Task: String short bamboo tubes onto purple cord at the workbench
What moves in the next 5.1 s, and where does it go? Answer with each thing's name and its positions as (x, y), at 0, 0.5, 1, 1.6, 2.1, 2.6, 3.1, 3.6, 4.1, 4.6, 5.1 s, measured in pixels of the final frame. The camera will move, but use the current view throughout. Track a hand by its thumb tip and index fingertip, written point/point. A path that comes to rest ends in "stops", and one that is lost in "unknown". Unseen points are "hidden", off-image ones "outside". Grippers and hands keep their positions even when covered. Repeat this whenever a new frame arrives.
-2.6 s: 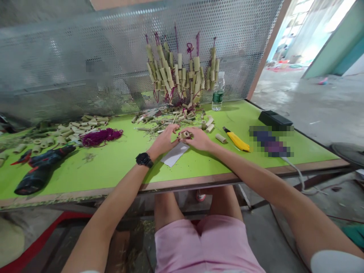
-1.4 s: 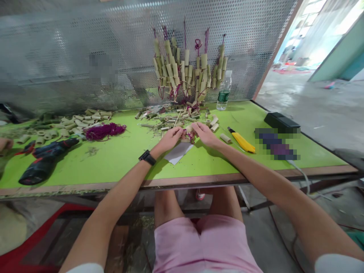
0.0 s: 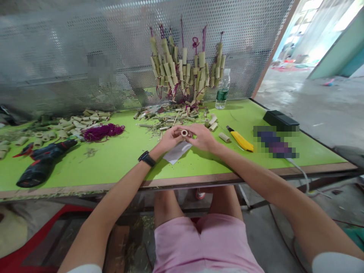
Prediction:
bamboo tubes on purple cord: (185, 134) (184, 132) (184, 132) (185, 132) (184, 132) (187, 137) (187, 138) (188, 139) (189, 138) (186, 143) (189, 143)
thin bamboo threading stick: hidden hidden hidden hidden hidden hidden hidden (161, 143) (168, 129) (174, 124) (185, 131)
left hand: (188, 136)/(187, 131) (187, 133)/(184, 128) (183, 130)/(182, 127) (183, 132)/(184, 128) (182, 129)/(179, 129) (188, 137)/(185, 138) (185, 138)/(176, 143) unknown
right hand: (184, 136)/(177, 129) (184, 133)/(181, 126) (183, 133)/(185, 139) (183, 129)/(185, 132) (184, 129)/(186, 131) (191, 118)/(190, 121) (188, 132)/(186, 133) (189, 134)/(187, 133) (191, 136)/(191, 140) (186, 142)/(186, 134) (191, 135)/(190, 138)

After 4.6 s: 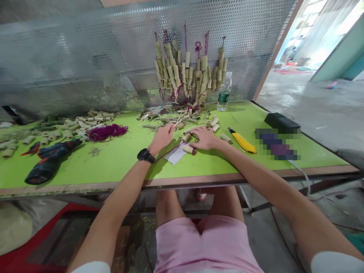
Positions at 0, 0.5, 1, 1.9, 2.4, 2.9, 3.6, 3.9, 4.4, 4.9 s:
thin bamboo threading stick: (176, 125) (187, 132) (188, 133) (186, 132) (185, 131) (186, 128) (186, 132) (187, 127) (183, 121) hidden
left hand: (173, 126)/(174, 130) (190, 136)/(182, 141) (192, 141)/(182, 145) (188, 133)/(180, 142) (190, 133)/(186, 139) (189, 131)/(185, 137) (191, 141)/(189, 143) (184, 130)/(184, 138) (182, 127)/(185, 130) (184, 133)/(186, 137)
right hand: (188, 143)/(188, 135) (193, 137)/(192, 139) (195, 135)/(191, 137) (190, 126)/(191, 125) (188, 129)/(188, 123) (189, 127)/(190, 130) (193, 128)/(191, 131) (195, 125)/(189, 123) (191, 132)/(191, 127) (189, 132)/(188, 130)

